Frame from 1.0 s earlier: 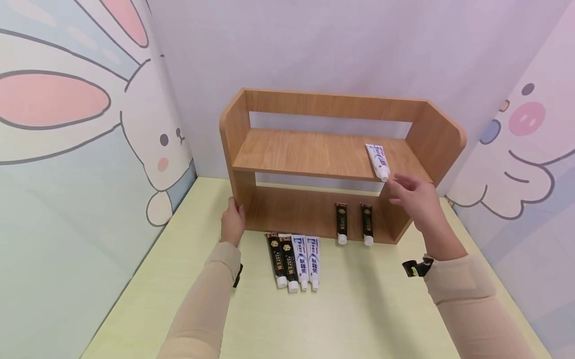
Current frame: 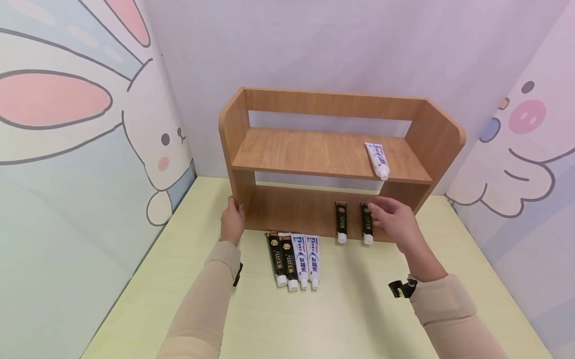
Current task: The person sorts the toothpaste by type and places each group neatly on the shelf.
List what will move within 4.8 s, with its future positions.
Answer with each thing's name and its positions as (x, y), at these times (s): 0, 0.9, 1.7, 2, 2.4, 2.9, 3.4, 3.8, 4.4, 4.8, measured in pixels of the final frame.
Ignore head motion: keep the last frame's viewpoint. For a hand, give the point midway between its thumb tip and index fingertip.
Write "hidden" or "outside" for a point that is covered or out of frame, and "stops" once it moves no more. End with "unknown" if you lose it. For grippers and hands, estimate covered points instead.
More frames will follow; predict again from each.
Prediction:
right hand: (375, 202) (352, 221) (332, 239) (326, 244) (321, 251) (318, 259) (316, 265) (315, 270) stops

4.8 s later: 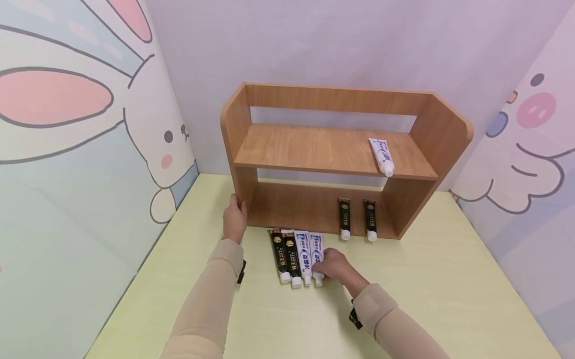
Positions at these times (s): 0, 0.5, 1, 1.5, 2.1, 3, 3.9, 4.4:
white and blue toothpaste tube: (317, 257) (318, 257) (319, 257) (320, 256) (323, 252) (327, 242) (332, 230) (335, 223)
right hand: (319, 267) (322, 265) (323, 265) (325, 263) (328, 259) (331, 250) (336, 239) (339, 231)

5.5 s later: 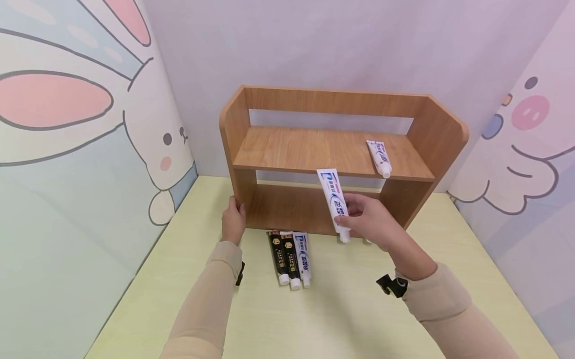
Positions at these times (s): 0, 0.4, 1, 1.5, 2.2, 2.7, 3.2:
white and blue toothpaste tube: (335, 202) (336, 192) (335, 180) (336, 170) (334, 162) (336, 158) (336, 157)
right hand: (340, 209) (340, 197) (340, 184) (340, 174) (339, 165) (340, 160) (340, 157)

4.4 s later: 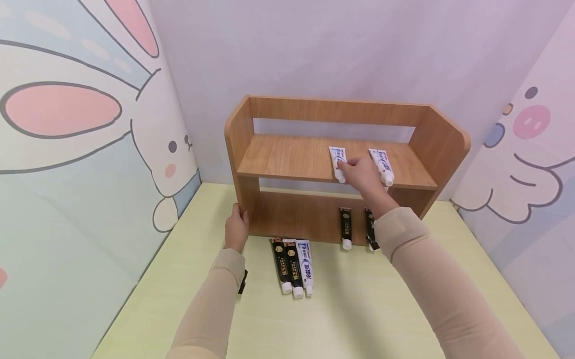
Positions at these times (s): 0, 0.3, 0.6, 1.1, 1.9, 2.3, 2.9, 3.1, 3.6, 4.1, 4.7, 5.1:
right hand: (342, 164) (347, 161) (349, 160) (350, 170) (345, 199) (336, 216) (323, 235) (320, 241) (314, 254) (310, 265) (308, 274) (309, 275)

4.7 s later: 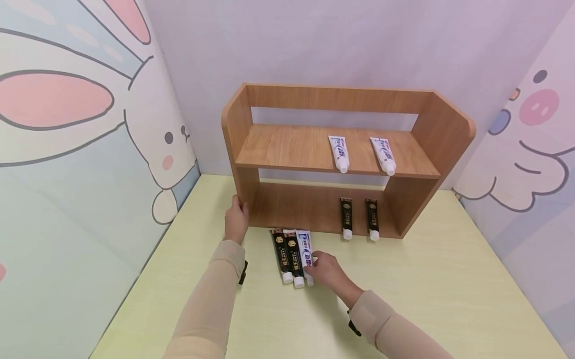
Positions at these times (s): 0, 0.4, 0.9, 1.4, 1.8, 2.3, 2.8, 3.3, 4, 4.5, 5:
white and blue toothpaste tube: (306, 256) (306, 256) (307, 256) (306, 255) (307, 256) (306, 256) (306, 252) (307, 246) (304, 236) (302, 225) (300, 213)
right hand: (309, 265) (310, 266) (309, 269) (309, 269) (310, 269) (310, 271) (311, 266) (311, 259) (309, 249) (306, 241) (306, 228)

